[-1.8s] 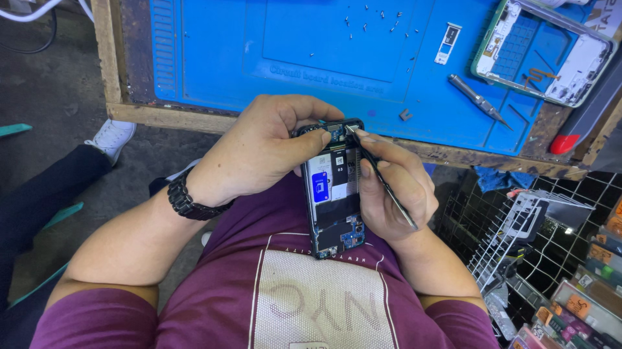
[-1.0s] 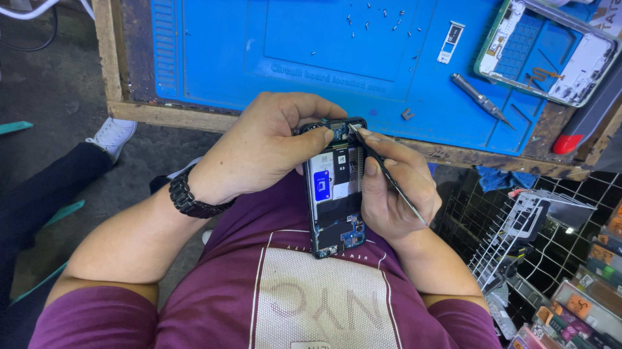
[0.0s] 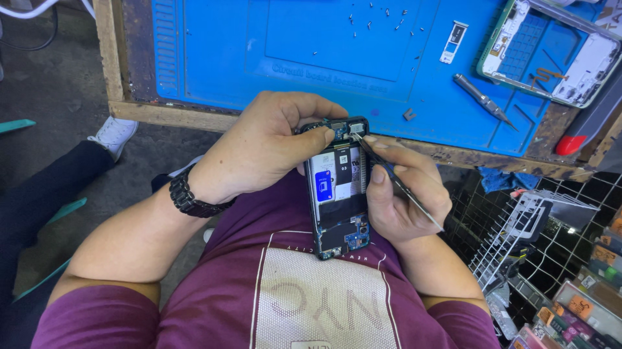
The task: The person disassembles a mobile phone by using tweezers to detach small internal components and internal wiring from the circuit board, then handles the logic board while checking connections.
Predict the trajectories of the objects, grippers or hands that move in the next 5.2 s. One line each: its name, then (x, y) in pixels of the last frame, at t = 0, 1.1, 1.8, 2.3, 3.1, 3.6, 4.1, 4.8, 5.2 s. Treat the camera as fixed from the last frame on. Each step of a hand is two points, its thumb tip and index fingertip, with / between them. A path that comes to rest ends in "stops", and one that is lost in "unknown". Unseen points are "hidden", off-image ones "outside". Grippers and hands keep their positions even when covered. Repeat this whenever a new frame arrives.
black metal tweezers: (397, 180) (390, 184) (393, 182) (393, 180) (385, 177) (397, 171) (406, 177) (408, 178) (416, 168)
right hand: (374, 170)/(406, 171) (368, 168)/(392, 169) (373, 170)/(399, 170) (373, 165)/(399, 168) (365, 162)/(389, 165) (376, 159)/(398, 160) (381, 166)/(410, 163) (384, 168)/(413, 166) (391, 161)/(416, 154)

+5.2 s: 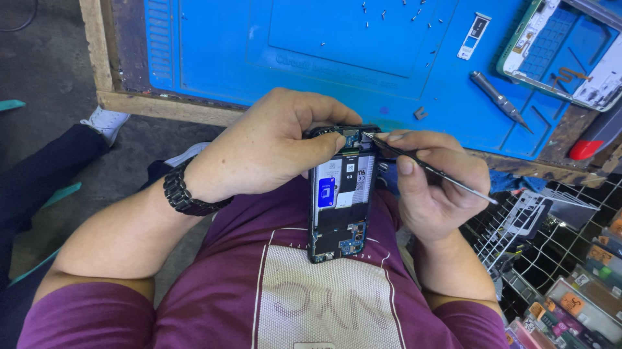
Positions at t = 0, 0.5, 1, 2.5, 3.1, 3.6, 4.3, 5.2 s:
opened smartphone with exposed circuit boards: (343, 193) (342, 193) (340, 194) (337, 198) (338, 198) (324, 182) (266, 71) (263, 39)
black metal tweezers: (430, 169) (438, 162) (445, 157) (453, 162) (455, 160) (502, 150) (483, 153) hidden
wooden workbench drawer: hidden hidden hidden hidden hidden hidden (324, 147) (334, 122)
left hand: (341, 141)/(362, 128) (344, 143)/(363, 128) (340, 146)/(362, 131) (342, 150)/(364, 137) (342, 150)/(365, 137) (318, 125)/(343, 107) (196, 38)/(191, 4) (183, 0)/outside
right hand: (404, 161)/(431, 154) (411, 155)/(435, 148) (415, 153)/(439, 142) (420, 162)/(436, 152) (424, 161)/(435, 151) (474, 150)/(501, 139) (451, 142)/(477, 141) (398, 142)/(392, 120)

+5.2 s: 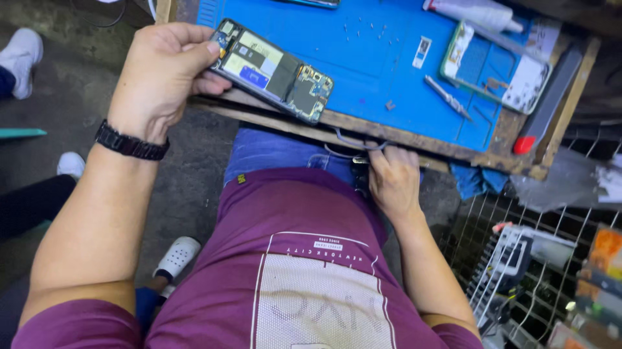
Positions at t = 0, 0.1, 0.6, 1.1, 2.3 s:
opened smartphone with exposed circuit boards: (269, 72) (271, 74) (280, 69) (279, 83) (282, 57)
wooden workbench drawer: (321, 136) (326, 138) (337, 135) (336, 140) (309, 145)
left hand: (216, 41)/(225, 37) (215, 45)/(222, 40) (224, 50)/(225, 43) (230, 68)/(229, 51) (236, 62)/(227, 79)
right hand: (372, 158)/(366, 139) (374, 159)/(366, 143) (369, 149)/(370, 135) (354, 151)/(365, 135) (323, 181)/(326, 163)

